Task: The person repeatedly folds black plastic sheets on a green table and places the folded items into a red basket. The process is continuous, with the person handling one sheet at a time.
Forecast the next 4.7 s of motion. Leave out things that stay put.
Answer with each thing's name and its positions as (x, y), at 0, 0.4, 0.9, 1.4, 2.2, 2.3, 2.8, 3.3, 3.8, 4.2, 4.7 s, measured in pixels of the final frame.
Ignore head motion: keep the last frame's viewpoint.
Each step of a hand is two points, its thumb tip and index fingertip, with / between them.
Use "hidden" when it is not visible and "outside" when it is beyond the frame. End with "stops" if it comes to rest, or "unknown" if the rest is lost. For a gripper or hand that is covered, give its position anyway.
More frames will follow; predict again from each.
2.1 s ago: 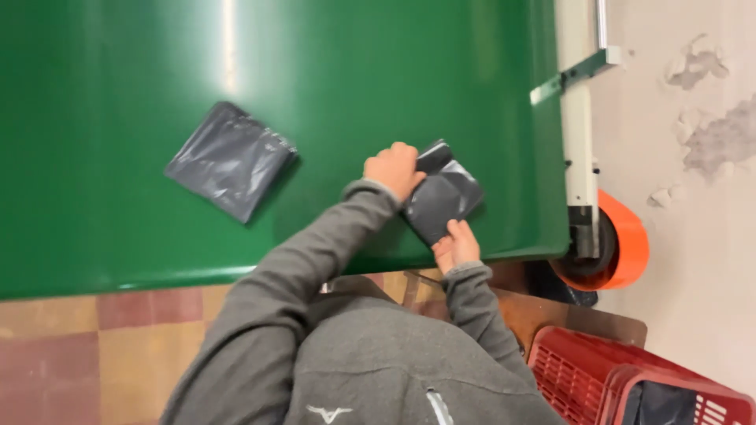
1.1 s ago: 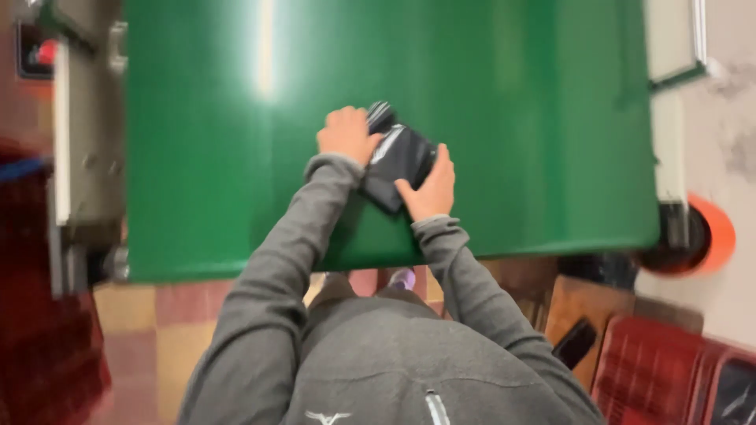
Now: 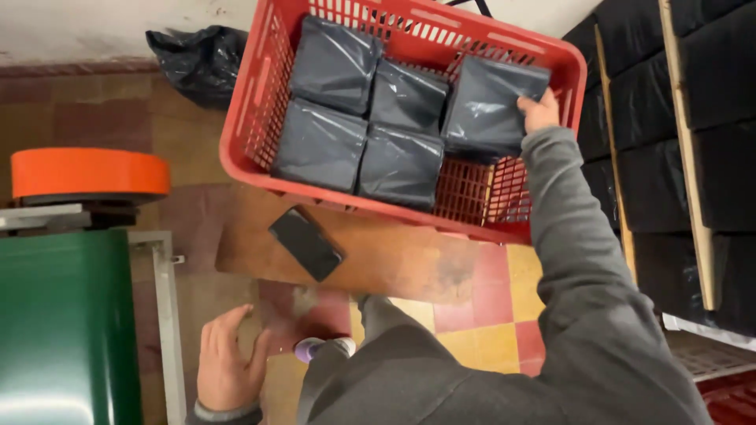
black plastic sheet: (494, 104) (482, 123) hidden hidden hidden hidden hidden hidden hidden hidden hidden
black plastic sheet: (490, 118) (481, 135) hidden hidden hidden hidden hidden hidden hidden hidden hidden
left hand: (267, 334)/(245, 307) (248, 363)/(224, 342) outside outside outside outside outside outside outside outside outside
right hand: (517, 99)/(522, 81) (514, 98)/(529, 88) outside outside outside outside outside outside outside outside outside

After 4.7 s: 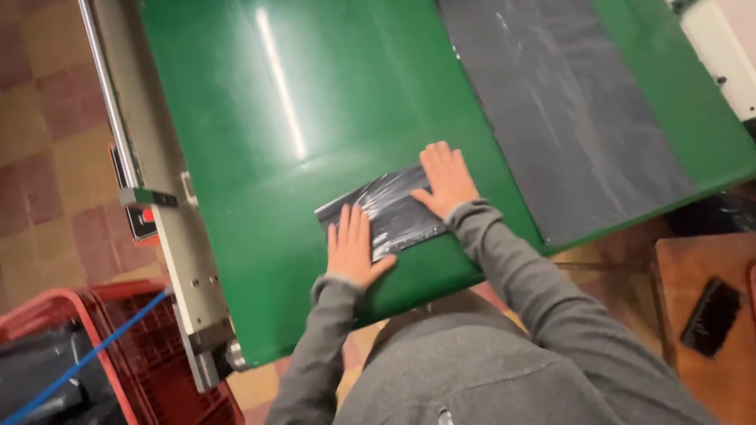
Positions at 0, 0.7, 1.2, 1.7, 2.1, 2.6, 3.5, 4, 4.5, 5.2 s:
black plastic sheet: (390, 213) (432, 211) (421, 214) stops
black plastic sheet: (561, 106) (561, 106) (561, 106) (547, 104) (565, 134) (526, 143) (549, 165) (574, 165) (596, 168) (440, 197)
left hand: (394, 259)/(365, 215) (394, 203)/(385, 208) (522, 259)/(534, 216) (547, 220)/(558, 204) (553, 192)/(550, 195) (473, 104)/(458, 110) (478, 148)/(488, 145) (554, 218)/(551, 213) (600, 140)/(574, 146) (427, 195)/(403, 188)
right hand: (414, 199)/(424, 157) (453, 224)/(443, 216) (554, 250)/(567, 213) (641, 219)/(645, 179) (719, 153)/(709, 143) (567, 58)/(566, 37) (627, 163)/(623, 154) (596, 213)/(585, 188) (626, 191)/(626, 194) (465, 224)/(470, 201)

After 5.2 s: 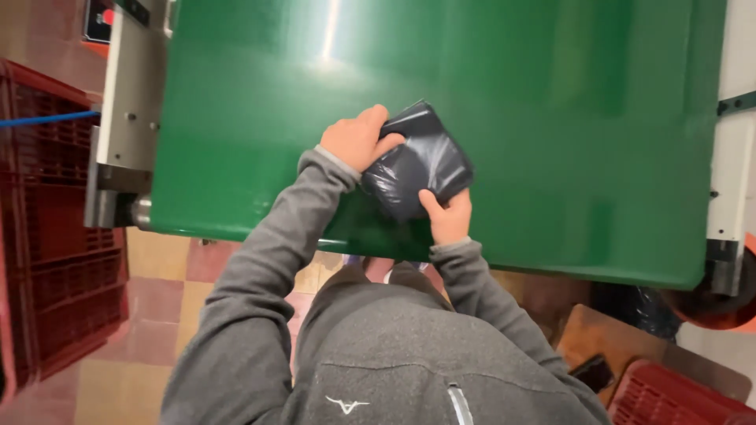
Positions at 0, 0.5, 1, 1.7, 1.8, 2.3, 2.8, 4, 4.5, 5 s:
black plastic sheet: (390, 191) (387, 184) (546, 341) outside outside outside hidden hidden hidden hidden
black plastic sheet: (419, 159) (400, 178) (546, 339) outside outside outside hidden hidden hidden hidden
black plastic sheet: hidden hidden hidden hidden hidden hidden (502, 112) (299, 123) (374, 119) (385, 95)
left hand: (406, 142)/(388, 123) (389, 155)/(380, 132) (551, 328)/(589, 330) (547, 364)/(574, 350) (556, 369)/(584, 356) (564, 387)/(590, 379) (546, 378)/(561, 354) (360, 231)/(367, 222) (303, 107)/(302, 101) (314, 32)/(303, 28)
right hand: (427, 193)/(444, 174) (397, 200)/(449, 162) (554, 351)/(583, 333) outside outside outside outside (393, 223)/(379, 206) (459, 139)/(462, 131) (429, 53)/(443, 19)

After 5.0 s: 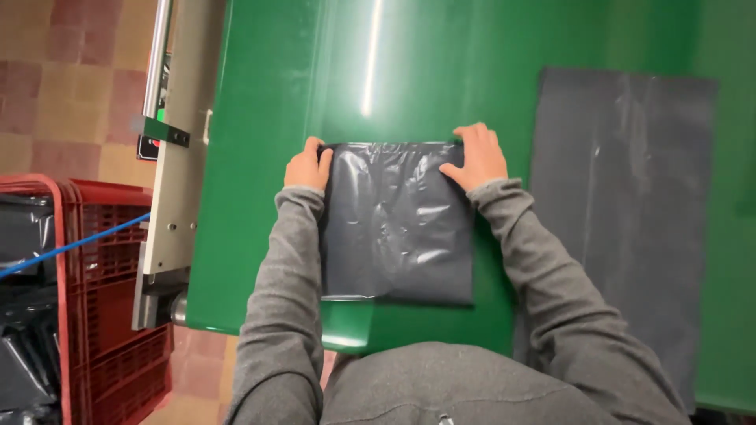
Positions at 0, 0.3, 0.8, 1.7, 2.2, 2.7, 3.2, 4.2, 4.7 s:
black plastic sheet: (396, 222) (391, 219) (373, 266) (380, 276) (424, 272) (418, 277) stops
black plastic sheet: (620, 224) (620, 224) (620, 224) (620, 224) (620, 224) (620, 224) (606, 254) (563, 232) (583, 259)
left hand: (330, 150)/(320, 145) (406, 239)/(403, 213) (284, 227)/(324, 222) (327, 310)/(331, 296) (392, 249)/(381, 249) (468, 374)/(495, 345) (543, 373)/(546, 364) (558, 173)/(546, 156) (487, 212)/(514, 215)
right hand: (444, 167)/(458, 135) (443, 170)/(446, 152) (443, 295)/(433, 287) (382, 302)/(397, 260) (433, 297)/(431, 285) (526, 402)/(543, 362) (663, 410)/(666, 391) (633, 174)/(633, 158) (658, 307)/(663, 299)

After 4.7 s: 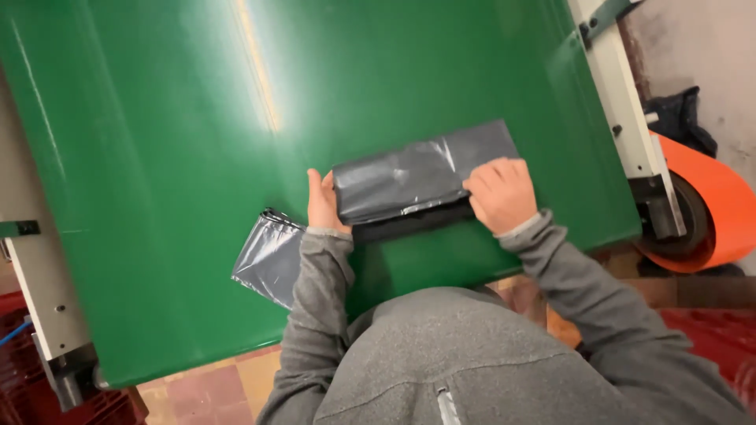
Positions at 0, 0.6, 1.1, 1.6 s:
black plastic sheet: (423, 175) (452, 204) (476, 197) (471, 217)
left hand: (308, 172)/(349, 162) (410, 244)/(407, 239) (453, 169)/(440, 167) (468, 191)/(454, 182)
right hand: (469, 190)/(466, 182) (436, 251)/(425, 232) (501, 212)/(496, 197) (516, 211)/(525, 200)

